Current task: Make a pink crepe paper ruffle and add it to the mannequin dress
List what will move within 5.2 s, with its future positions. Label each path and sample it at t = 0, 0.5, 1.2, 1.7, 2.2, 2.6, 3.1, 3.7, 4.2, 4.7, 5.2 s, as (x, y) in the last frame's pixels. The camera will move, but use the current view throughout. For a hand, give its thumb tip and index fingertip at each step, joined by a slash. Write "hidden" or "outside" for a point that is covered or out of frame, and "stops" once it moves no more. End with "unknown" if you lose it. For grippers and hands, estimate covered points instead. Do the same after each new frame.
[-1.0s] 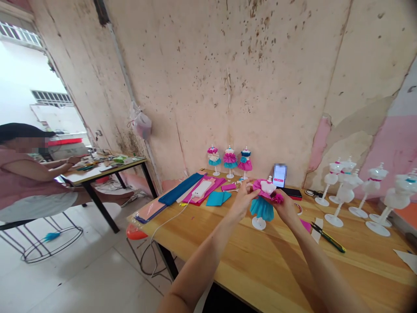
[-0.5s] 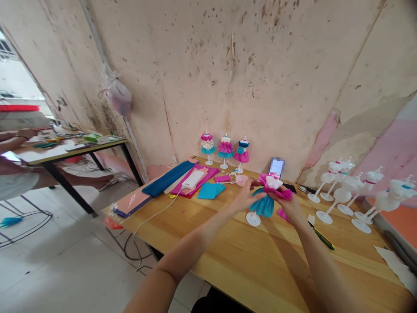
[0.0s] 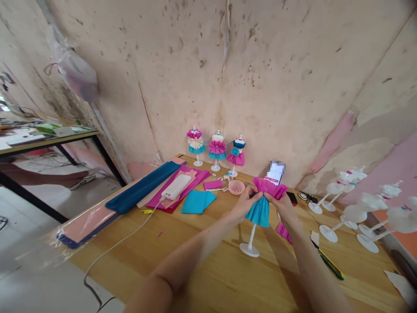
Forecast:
small white mannequin with teal skirt: (259, 211) (258, 213) (256, 216) (255, 218) (254, 216) (255, 217) (256, 217) (259, 219) stops
left hand: (262, 193)/(258, 193) (262, 194)/(258, 193) (262, 195)/(258, 195) (260, 196)/(257, 196) (261, 196)/(257, 195) (261, 196)/(258, 196) (262, 197)/(259, 196) stops
right hand: (268, 193)/(266, 185) (269, 194)/(268, 194) (269, 197)/(268, 198) (268, 198)/(270, 202) (267, 199)/(266, 197) (270, 199)/(268, 199) (267, 199)/(266, 195) (268, 199)/(268, 195) (269, 198)/(268, 198) (269, 197)/(271, 201) (269, 197)/(271, 201)

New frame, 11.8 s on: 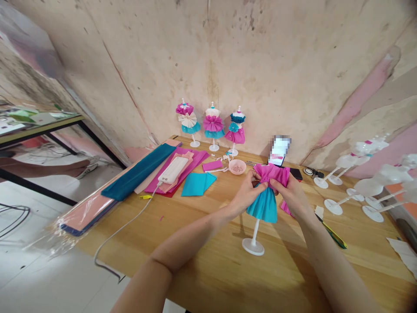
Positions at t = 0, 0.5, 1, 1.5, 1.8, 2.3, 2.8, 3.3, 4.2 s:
left hand: (268, 183)/(263, 178) (267, 182)/(264, 183) (264, 180)/(270, 177) (265, 181)/(270, 174) (265, 181)/(269, 172) (265, 181)/(269, 172) (267, 182)/(269, 172) (270, 182)/(269, 173) (266, 180)/(265, 170)

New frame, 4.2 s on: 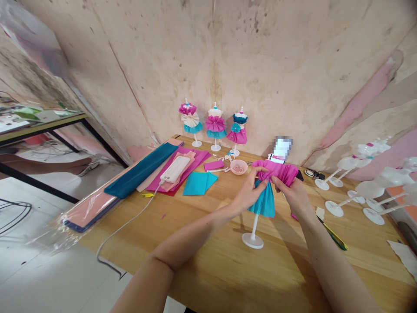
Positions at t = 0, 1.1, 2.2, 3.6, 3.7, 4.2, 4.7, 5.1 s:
pink crepe paper ruffle: (275, 171) (275, 171) (273, 173) (274, 173) (274, 173) (280, 174) (288, 177) (285, 176)
right hand: (274, 177)/(279, 186) (273, 180)/(277, 184) (272, 179)/(275, 183) (272, 179)/(272, 178) (272, 179)/(273, 181) (278, 179)/(276, 180) (288, 181)/(280, 181) (284, 182)/(278, 181)

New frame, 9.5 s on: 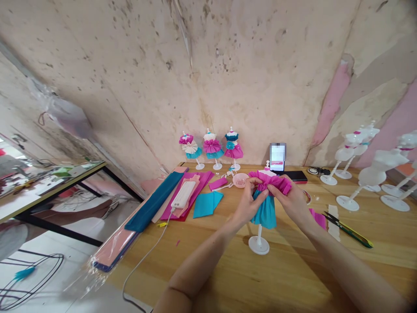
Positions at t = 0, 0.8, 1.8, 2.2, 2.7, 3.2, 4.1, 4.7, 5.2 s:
pink crepe paper ruffle: (270, 182) (270, 184) (266, 192) (261, 194) (269, 183) (266, 181) (269, 183) (265, 181) (265, 181)
left hand: (268, 191)/(262, 184) (264, 190)/(258, 184) (261, 202)/(258, 187) (258, 203)/(257, 190) (265, 191)/(262, 182) (265, 189)/(258, 184) (268, 192)/(261, 188) (264, 189)/(260, 180) (265, 189)/(262, 180)
right hand: (271, 185)/(273, 186) (270, 188)/(270, 188) (266, 199)/(273, 196) (267, 209)/(264, 205) (271, 190)/(273, 190) (270, 189)/(269, 189) (270, 189)/(274, 188) (271, 190)/(268, 189) (271, 189)/(272, 188)

